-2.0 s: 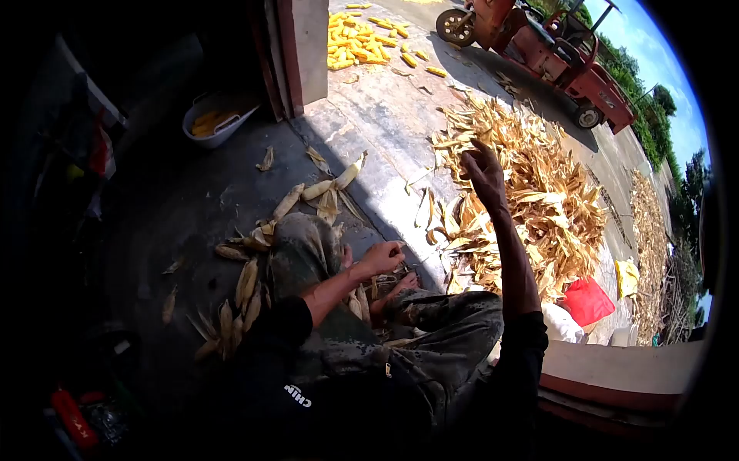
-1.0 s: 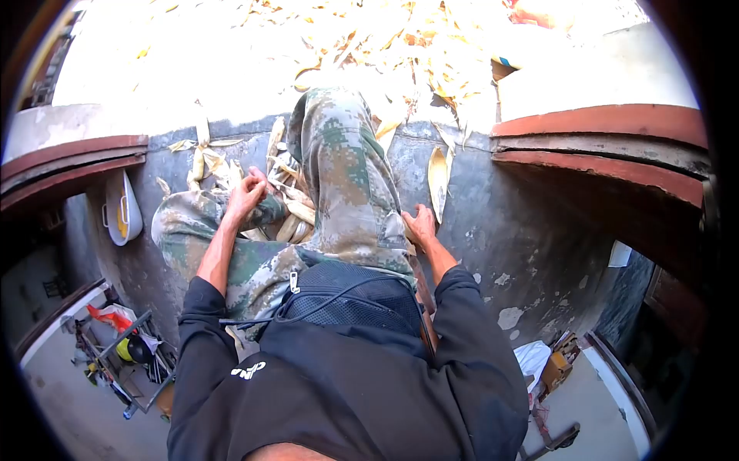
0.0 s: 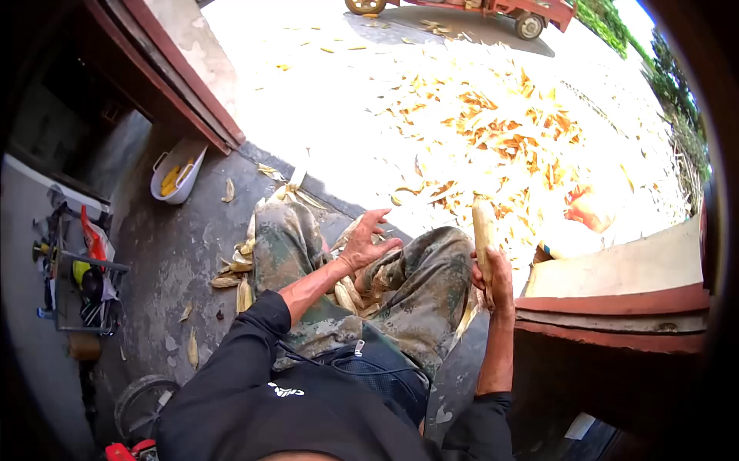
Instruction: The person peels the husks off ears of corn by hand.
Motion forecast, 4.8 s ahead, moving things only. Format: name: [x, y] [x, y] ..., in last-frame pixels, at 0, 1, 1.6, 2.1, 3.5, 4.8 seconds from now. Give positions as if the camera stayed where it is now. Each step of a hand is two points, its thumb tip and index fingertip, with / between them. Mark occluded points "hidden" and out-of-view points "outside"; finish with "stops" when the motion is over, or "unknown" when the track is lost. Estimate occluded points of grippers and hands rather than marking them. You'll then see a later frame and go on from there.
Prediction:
large ear of yellow corn: [485, 244] [368, 236] [371, 240] [357, 215] [379, 245] [355, 224]
bunch of dry corn husks: hidden hidden hidden hidden [338, 297] [356, 291]
left hand: [397, 241]/[390, 212] [375, 253]/[361, 241] [379, 255]/[362, 231] [368, 228]/[361, 223] [383, 266]/[369, 230] [366, 227]/[361, 222]
right hand: [489, 250]/[478, 255] [393, 226]/[389, 232] [390, 233]/[390, 232] [396, 228]/[388, 229] [397, 221]/[388, 234] [346, 261]/[344, 257]

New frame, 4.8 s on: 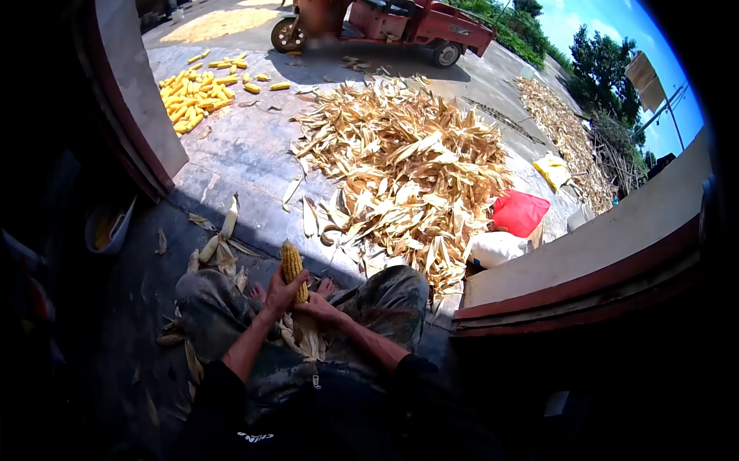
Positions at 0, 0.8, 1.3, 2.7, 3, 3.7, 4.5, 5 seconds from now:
large ear of yellow corn: [293, 271] [306, 298] [282, 271] [329, 286] [245, 145] hidden hidden hidden
bunch of dry corn husks: [305, 334] [297, 343] [406, 154] hidden hidden hidden hidden hidden
left hand: [304, 273]/[299, 268] [311, 304]/[307, 285] [266, 260]/[287, 268] [267, 258]/[270, 261] [268, 258]/[270, 260] [279, 263]/[279, 262] [267, 315]/[265, 313] [263, 335]/[262, 336]
right hand: [291, 307]/[287, 303] [290, 339]/[288, 329] [389, 172]/[406, 150] [330, 275]/[322, 282] [263, 160]/[268, 151] [382, 242]/[382, 245] [362, 362]/[368, 358] [349, 341]/[357, 347]

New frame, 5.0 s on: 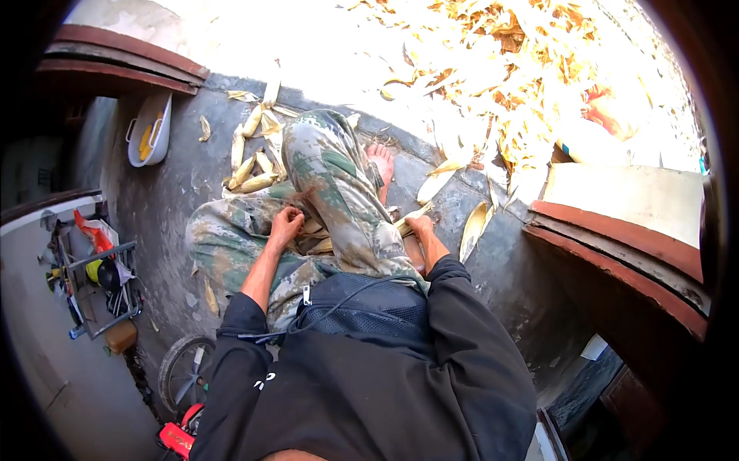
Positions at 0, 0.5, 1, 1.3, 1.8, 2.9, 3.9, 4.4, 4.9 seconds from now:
large ear of yellow corn: [411, 219] [410, 203] [414, 186] [432, 99] [273, 177] [286, 166] [304, 202] [301, 187] [293, 189]
left hand: [302, 215]/[301, 215] [302, 215]/[302, 215] [297, 209]/[296, 203] [293, 192]/[289, 186] [289, 201]/[283, 178] [283, 196]/[267, 179] [295, 193]/[306, 180] [301, 212]/[281, 179] [288, 193]/[281, 186]
right hand: [407, 217]/[416, 225] [398, 218]/[409, 214] [401, 199]/[406, 194] [446, 100]/[457, 89] [268, 189]/[264, 178] [313, 175]/[313, 164] [289, 154]/[296, 172] [309, 176]/[310, 174] [308, 172]/[325, 174]

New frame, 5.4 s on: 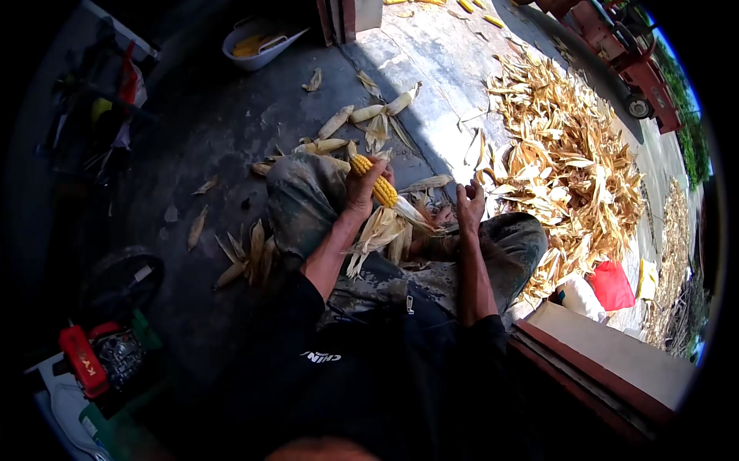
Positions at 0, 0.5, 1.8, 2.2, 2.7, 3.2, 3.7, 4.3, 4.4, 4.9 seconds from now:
large ear of yellow corn: [374, 181] [394, 195] [386, 178] [395, 182] [401, 194] [458, 43] hidden hidden hidden hidden
small thin ear of corn: hidden hidden hidden hidden hidden hidden [406, 222] [406, 215] [409, 209] [419, 193]
bunch of dry corn husks: [382, 235] [381, 251] [429, 254] hidden hidden hidden hidden hidden hidden hidden
left hand: [384, 164]/[379, 162] [401, 178]/[402, 185] [404, 176]/[400, 181] [394, 169]/[401, 175] [400, 190]/[396, 186] [400, 191]/[399, 190] [384, 170]/[385, 170] [396, 179]/[395, 179] [397, 181]/[395, 180] [419, 209]/[412, 199]
right hand: [457, 186]/[466, 183] [392, 227]/[391, 215] [412, 226]/[415, 217] [597, 150]/[610, 143] [394, 211]/[395, 205] [475, 65]/[465, 66] [413, 222]/[417, 221] [402, 224]/[403, 225] [406, 213]/[402, 214] [421, 200]/[422, 200]

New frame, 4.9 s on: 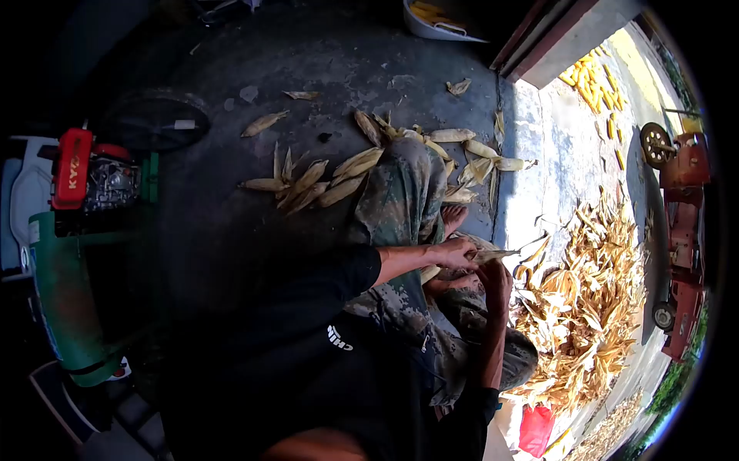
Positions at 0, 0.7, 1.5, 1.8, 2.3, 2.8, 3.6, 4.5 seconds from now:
small thin ear of corn: [485, 257] [485, 260] [479, 224] [465, 226] [467, 272] [473, 275] [480, 228] [474, 219]
bunch of dry corn husks: hidden hidden hidden hidden [431, 278] [431, 294] [437, 263] [465, 266]
left hand: [475, 269]/[475, 255] [474, 273]/[477, 254] [479, 224]/[475, 227] [475, 203]/[476, 220] [486, 262]/[483, 240] [478, 296]/[493, 265] [486, 235]/[482, 242] [483, 231]/[478, 224]
right hand: [485, 266]/[485, 266] [480, 271]/[488, 274] [489, 266]/[487, 267] [475, 262]/[471, 266] [498, 262]/[481, 263] [480, 265]/[472, 259] [485, 269]/[487, 269] [476, 261]/[474, 258]

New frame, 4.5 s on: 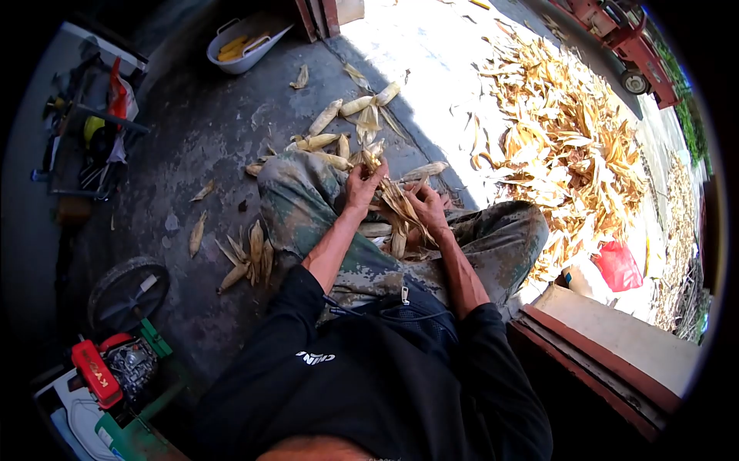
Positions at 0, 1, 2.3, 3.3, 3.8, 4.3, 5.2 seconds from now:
small thin ear of corn: [372, 165] [382, 174] [375, 166] [374, 170] [394, 184] [405, 195] hidden
bunch of dry corn husks: [401, 205] [405, 222] [419, 195] [440, 185] hidden hidden hidden
left hand: [384, 167]/[379, 165] [398, 186]/[394, 176] [393, 175]/[392, 169] [384, 165]/[388, 170] [389, 172]/[397, 172] [406, 197]/[399, 193] [378, 164]/[382, 171]
right hand: [405, 193]/[404, 192] [402, 215]/[394, 205] [422, 187]/[425, 173] [459, 170]/[455, 165] [433, 171]/[416, 176] [418, 185]/[393, 189] [426, 154]/[427, 155]

